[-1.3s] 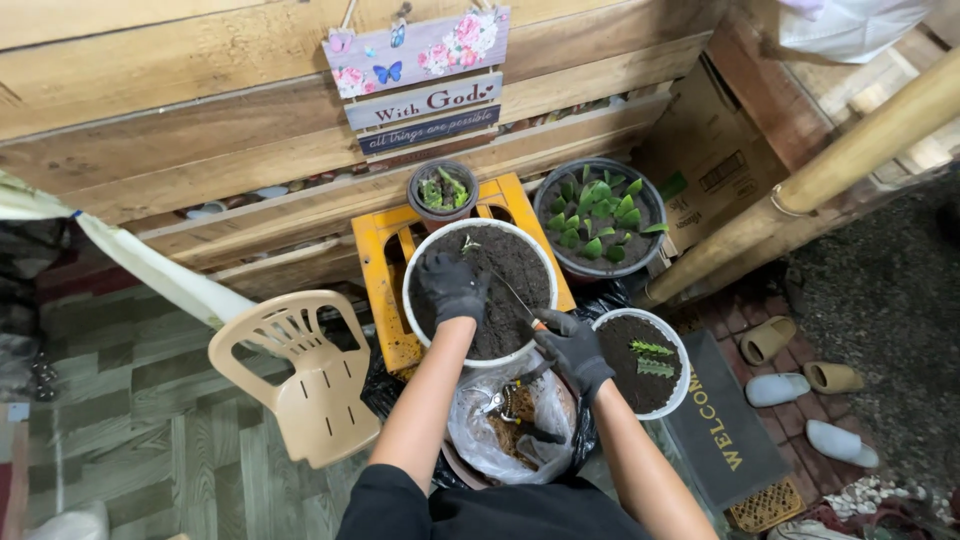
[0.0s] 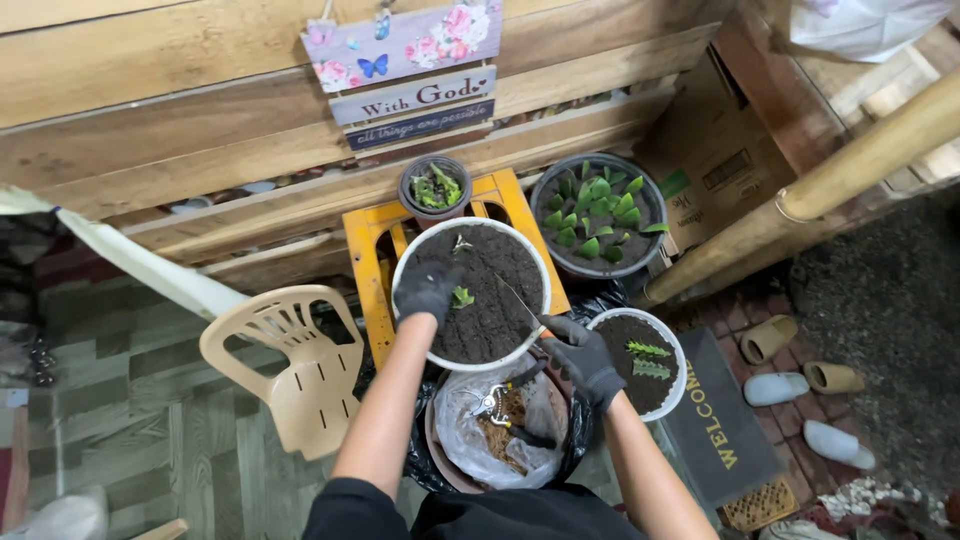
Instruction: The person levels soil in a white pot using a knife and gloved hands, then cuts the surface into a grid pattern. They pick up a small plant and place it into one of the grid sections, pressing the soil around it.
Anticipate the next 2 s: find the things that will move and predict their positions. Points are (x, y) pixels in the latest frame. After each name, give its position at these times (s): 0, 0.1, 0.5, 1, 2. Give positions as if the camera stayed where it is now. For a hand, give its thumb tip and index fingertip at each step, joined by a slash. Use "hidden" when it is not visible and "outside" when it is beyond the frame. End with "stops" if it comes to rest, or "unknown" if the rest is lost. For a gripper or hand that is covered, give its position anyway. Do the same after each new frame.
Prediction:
knife with orange handle: (523, 307) (520, 311) (508, 323) stops
left hand: (460, 267)/(453, 264) (465, 286)/(449, 285) (456, 298)/(456, 279) (472, 303)/(462, 279) (468, 296)/(464, 280)
right hand: (546, 340)/(541, 320) (541, 341)/(537, 322) (526, 348)/(521, 329) stops

